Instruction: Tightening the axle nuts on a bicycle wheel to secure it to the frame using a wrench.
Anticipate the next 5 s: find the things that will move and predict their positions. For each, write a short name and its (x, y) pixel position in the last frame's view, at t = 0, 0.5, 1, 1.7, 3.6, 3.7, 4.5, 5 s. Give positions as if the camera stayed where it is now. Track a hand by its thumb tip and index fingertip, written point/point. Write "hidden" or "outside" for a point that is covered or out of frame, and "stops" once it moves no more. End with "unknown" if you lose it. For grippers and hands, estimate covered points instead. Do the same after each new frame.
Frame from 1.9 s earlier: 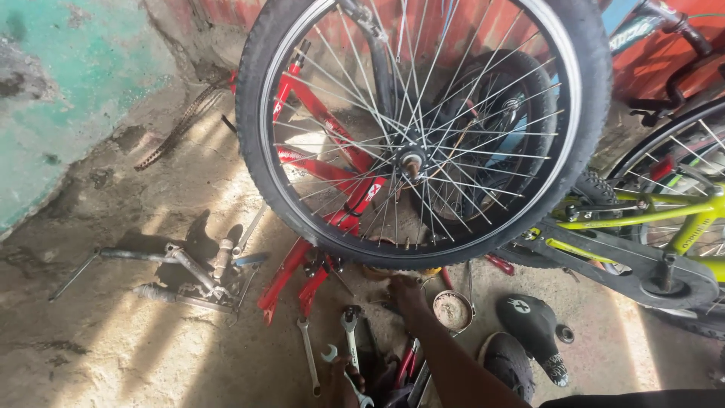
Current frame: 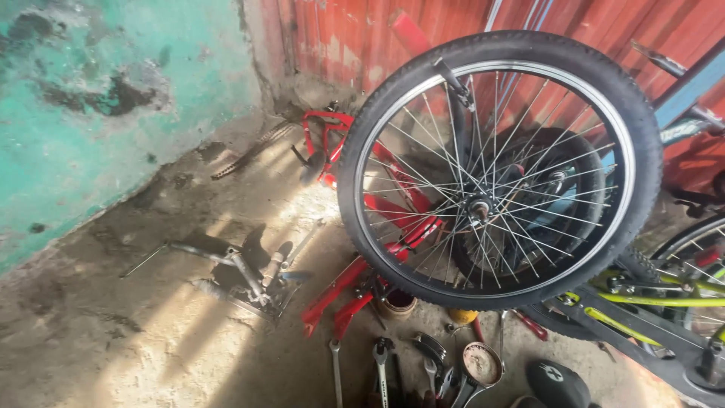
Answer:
silver open-end wrench: (431, 374) (449, 340) (478, 287) (512, 251) (335, 314) (346, 301) (497, 246) (514, 273)
flat cone wrench with blue handle: (293, 275) (293, 275) (293, 275) (293, 275) hidden hidden (437, 216) (455, 228)

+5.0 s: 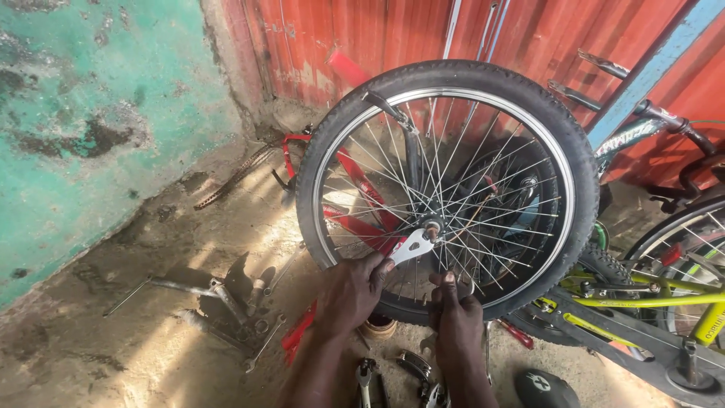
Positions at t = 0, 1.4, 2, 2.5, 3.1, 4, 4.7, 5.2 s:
silver open-end wrench: (467, 292) (469, 237) (470, 244) (455, 242) (455, 239) (459, 232) (453, 234) (440, 233)
flat cone wrench with blue handle: (408, 249) (414, 238) (415, 239) (409, 238) (413, 249) (415, 240) (415, 228) (410, 243)
left hand: (380, 266)/(383, 268) (393, 247)/(379, 247) (389, 248)/(376, 254) (392, 243)/(375, 246) (397, 261)/(390, 274) (404, 250)/(394, 263) (398, 224)/(378, 227) (400, 255)/(386, 269)
right hand: (451, 277)/(429, 281) (438, 235)/(430, 256) (438, 236)/(435, 265) (436, 239)/(439, 260) (433, 238)/(429, 252) (431, 229)/(427, 262) (432, 235)/(434, 260) (433, 234)/(437, 259)

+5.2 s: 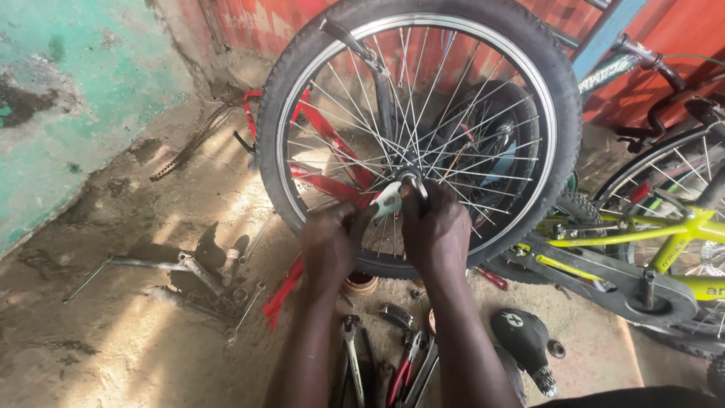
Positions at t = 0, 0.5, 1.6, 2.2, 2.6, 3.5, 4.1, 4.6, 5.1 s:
silver open-end wrench: (417, 189) (366, 320) (430, 337) hidden hidden hidden (364, 364) outside (330, 357)
flat cone wrench with blue handle: (385, 203) (347, 337) hidden (305, 371) (299, 379) (298, 384) (308, 380) (306, 385) (282, 369)
dark cloth rag: hidden hidden (376, 348) (369, 344) (367, 354) (362, 355) (369, 346) (376, 354) (360, 356)
left hand: (375, 216)/(361, 233) (358, 355)/(358, 360) (332, 394)/(339, 393) (353, 383)/(361, 392) (363, 389)/(374, 392) (365, 380)/(378, 385) (349, 370)/(358, 379) (323, 381)/(338, 380) (297, 395)/outside
right hand: (409, 191)/(415, 218) (366, 319)/(370, 318) (405, 338)/(412, 343) (378, 388)/(375, 397) (376, 396)/(380, 393) (379, 380)/(381, 383) (363, 366)/(370, 370) (355, 374)/(350, 371) (331, 392)/(328, 400)

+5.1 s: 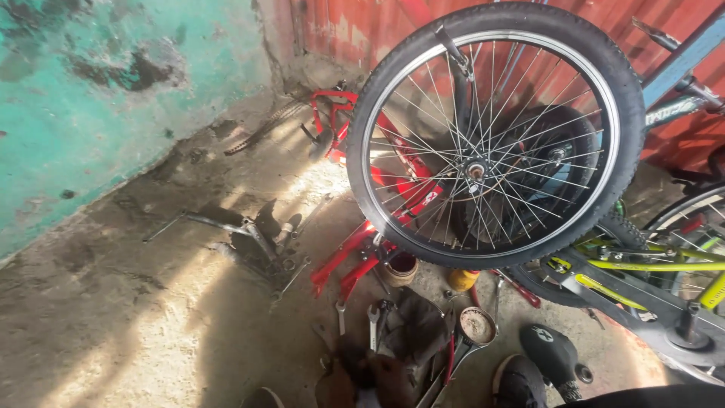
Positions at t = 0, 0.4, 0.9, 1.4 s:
flat cone wrench with blue handle: (325, 337) (320, 341) (324, 356) (324, 356)
dark cloth rag: (397, 338) (391, 340) (369, 333) (382, 346)
left hand: (335, 362)/(342, 380) (341, 354)/(343, 374) (356, 341)/(361, 354) (377, 349)/(362, 350)
right hand: (370, 361)/(366, 368) (400, 349)/(393, 356) (402, 352)/(390, 358) (398, 354)/(405, 371)

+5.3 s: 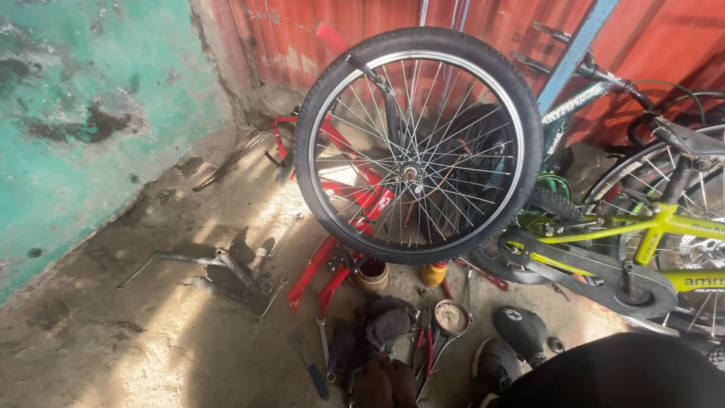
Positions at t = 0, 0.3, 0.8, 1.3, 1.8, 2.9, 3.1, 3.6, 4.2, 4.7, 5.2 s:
long flat dark steel cone wrench: hidden hidden hidden hidden outside (511, 336) (494, 233) (370, 295) (380, 308) (382, 283) (357, 271)
slim combination spanner: hidden hidden hidden hidden outside (535, 253) (508, 193) (351, 344) (345, 332) hidden hidden
left hand: (370, 370)/(380, 387) (359, 348)/(374, 365) (366, 293)/(369, 298) (548, 227)/(547, 228) outside (524, 263)/(509, 267) (505, 195)/(486, 207) (371, 284)/(367, 282) (351, 341)/(358, 335) (348, 322)/(353, 316) (348, 263)/(359, 265)
right hand: (386, 369)/(387, 383) (378, 346)/(377, 363) (427, 245)/(420, 251) (710, 286)/(679, 267) outside (509, 324)/(503, 327) (493, 210)/(492, 213) (363, 314)/(370, 322) (395, 328)/(396, 321) (386, 300)/(394, 288) (385, 301)/(371, 323)

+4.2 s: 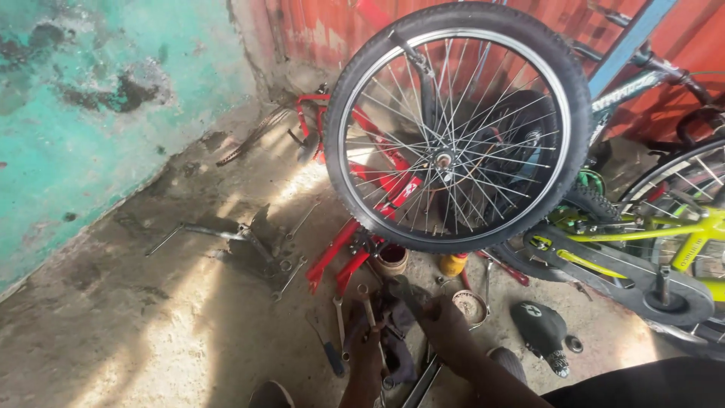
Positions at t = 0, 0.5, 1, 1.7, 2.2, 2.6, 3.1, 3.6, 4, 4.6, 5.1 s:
silver open-end wrench: hidden hidden hidden (478, 219) (476, 213) (465, 216) (464, 197) (447, 187) (447, 178) (454, 176) (480, 162)
long flat dark steel cone wrench: (410, 300) (416, 276) (393, 263) (418, 164) (429, 163) (436, 177) (428, 173) (429, 177) (430, 179) (435, 174) (445, 158)
left hand: (377, 329)/(384, 325) (376, 311)/(381, 305) (384, 254)/(394, 257) (386, 177)/(413, 147) (401, 165)/(431, 147) (429, 205)/(427, 174) (414, 201)/(410, 184) (419, 198)/(417, 184) (425, 196)/(421, 194) (402, 196)/(416, 149) (412, 169)/(423, 148)
right hand: (424, 321)/(425, 315) (420, 293)/(427, 281) (417, 294)/(401, 315) (489, 232)/(463, 253) (488, 228)/(461, 250) (473, 230)/(448, 247) (465, 216)/(453, 232) (445, 200)/(434, 207) (448, 190)/(433, 200) (452, 180)/(438, 203) (478, 166)/(460, 192)

